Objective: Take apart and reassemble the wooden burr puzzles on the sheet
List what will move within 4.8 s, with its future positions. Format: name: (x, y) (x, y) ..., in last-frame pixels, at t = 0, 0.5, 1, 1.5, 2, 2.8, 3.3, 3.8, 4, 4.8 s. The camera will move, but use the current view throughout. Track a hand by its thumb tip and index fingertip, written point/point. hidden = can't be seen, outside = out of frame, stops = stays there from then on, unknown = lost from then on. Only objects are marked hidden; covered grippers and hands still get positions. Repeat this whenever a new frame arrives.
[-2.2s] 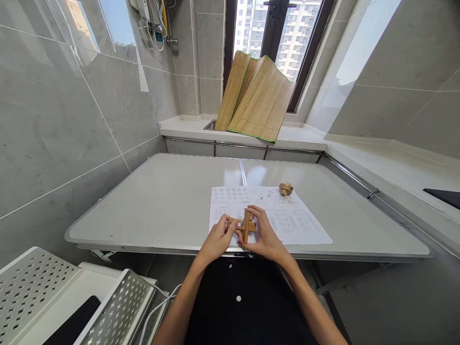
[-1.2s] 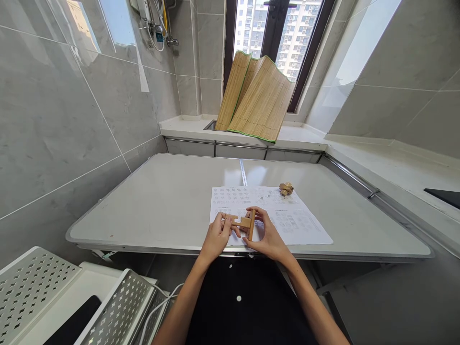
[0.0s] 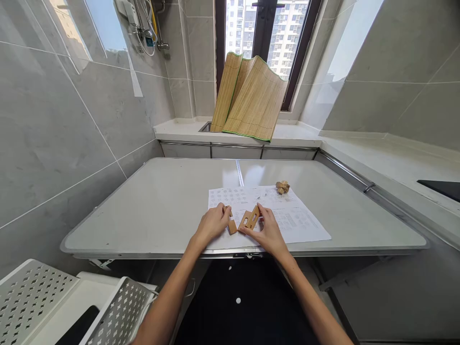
notched flat wooden puzzle slat: (231, 226) (235, 220) hidden hidden hidden (206, 194) stops
slotted flat wooden puzzle slat with side gap: (245, 221) (245, 221) (248, 219) hidden hidden hidden hidden (213, 193) stops
slotted flat wooden puzzle slat: (254, 218) (256, 222) (256, 222) hidden hidden hidden hidden (219, 190) stops
small pale wooden burr puzzle (block pieces): (282, 188) (282, 188) (282, 188) (282, 188) (282, 188) (281, 189) (275, 189) (240, 194) (241, 194) (241, 201)
left hand: (230, 208)/(226, 218) (237, 208)/(233, 212) (260, 224)/(253, 208) (229, 197)/(227, 190) (228, 197)/(219, 187) (230, 198)/(233, 194) (234, 199)/(236, 197) (237, 193)/(237, 192) (239, 194)/(240, 197) (247, 208)/(241, 196)
right hand: (241, 227)/(255, 202) (246, 232)/(252, 211) (266, 211)/(267, 203) (263, 210)/(263, 208) (255, 210)/(255, 209) (283, 191)/(287, 186) (278, 185)/(278, 186) (247, 194)/(247, 192) (246, 197)/(247, 196) (245, 205)/(245, 205)

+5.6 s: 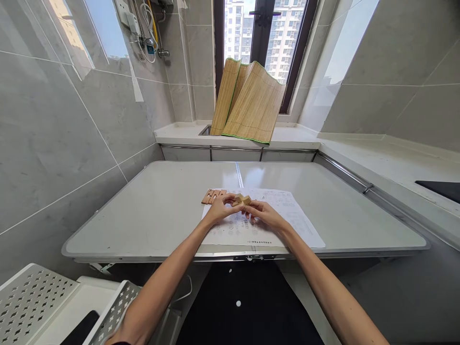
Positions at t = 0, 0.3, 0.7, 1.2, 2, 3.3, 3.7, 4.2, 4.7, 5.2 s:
left hand: (244, 206)/(242, 201) (246, 210)/(239, 199) (246, 211)/(242, 194) (247, 213)/(244, 194) (246, 211)/(242, 195) (247, 211)/(241, 198) (246, 209)/(238, 195) (246, 209)/(245, 203) (245, 207)/(243, 200) (240, 197)/(239, 197)
right hand: (246, 208)/(242, 212) (243, 211)/(245, 209) (244, 211)/(243, 207) (246, 210)/(245, 208) (245, 209)/(244, 198) (244, 209)/(245, 207) (245, 210)/(244, 205) (243, 213)/(240, 199) (243, 213)/(241, 201) (249, 200)/(246, 200)

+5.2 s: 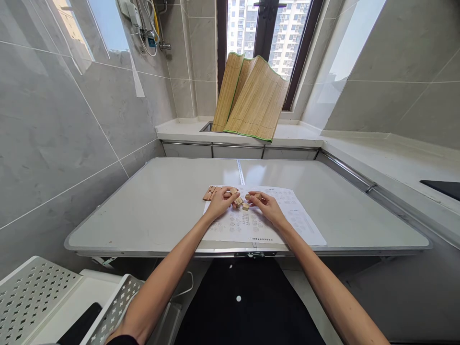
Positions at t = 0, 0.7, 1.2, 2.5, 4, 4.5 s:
small pale wooden burr puzzle (block pieces): (240, 202) (242, 207) (240, 208) (233, 207) (212, 205) (212, 205)
left hand: (241, 194)/(240, 194) (247, 210)/(245, 208) (243, 209)/(245, 203) (242, 209)/(237, 208) (239, 213)/(236, 218) (239, 213)/(235, 218)
right hand: (251, 197)/(247, 197) (248, 203)/(247, 200) (247, 205)/(246, 202) (244, 208)/(241, 208) (249, 206)/(247, 209) (248, 206)/(246, 209)

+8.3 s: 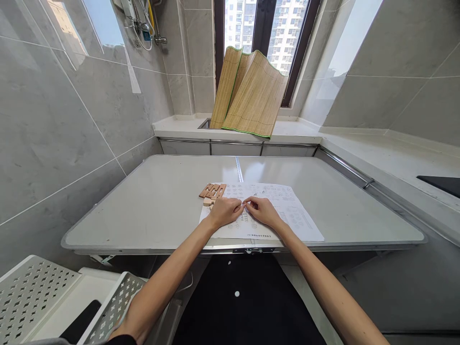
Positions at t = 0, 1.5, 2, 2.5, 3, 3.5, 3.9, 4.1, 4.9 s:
slotted flat wooden puzzle slat with side gap: (211, 191) (229, 191) (238, 204) (238, 204) (242, 199) (240, 200) (241, 201) (246, 204) (246, 204)
slotted flat wooden puzzle slat: (219, 191) (237, 195) (242, 209) (243, 210) (251, 213) (251, 213) (251, 213) (251, 213) (256, 217)
left hand: (243, 205)/(233, 213) (232, 193)/(236, 193) (246, 213)/(245, 196) (247, 219)/(246, 197) (240, 208)/(239, 198) (239, 203)/(237, 196) (237, 201)/(237, 200) (234, 199)/(236, 198) (245, 205)/(240, 205)
right hand: (246, 205)/(244, 206) (246, 202)/(244, 206) (246, 204)/(241, 198) (241, 209)/(239, 203) (247, 201)/(247, 201) (249, 200)/(246, 201) (251, 200)/(246, 199) (253, 199)/(247, 201) (257, 217)/(261, 213)

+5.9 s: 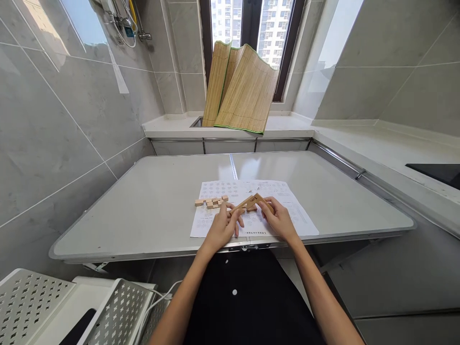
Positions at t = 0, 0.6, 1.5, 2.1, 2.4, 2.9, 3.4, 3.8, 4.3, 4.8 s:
slotted flat wooden puzzle slat with side gap: (243, 203) (241, 210) (232, 214) (230, 214) (229, 217) (236, 214) (235, 213) (230, 211) stops
slotted flat wooden puzzle slat: (262, 201) (248, 201) (239, 205) (238, 212) (236, 215) (232, 219) (231, 218) (227, 217) stops
left hand: (240, 209)/(237, 213) (241, 215)/(244, 217) (239, 214)/(243, 216) (237, 214)/(241, 220) (238, 215)/(240, 223) (239, 214)/(238, 225) (238, 216)/(239, 222) (241, 218)/(244, 221) (241, 218)/(243, 224) (241, 217)/(242, 225)
right hand: (261, 202)/(259, 206) (259, 202)/(248, 196) (249, 211)/(244, 194) (244, 217)/(238, 198) (244, 217)/(237, 200) (240, 223)/(233, 204) (240, 224)/(238, 201) (245, 219)/(244, 203) (245, 219)/(239, 213) (245, 218)/(239, 211)

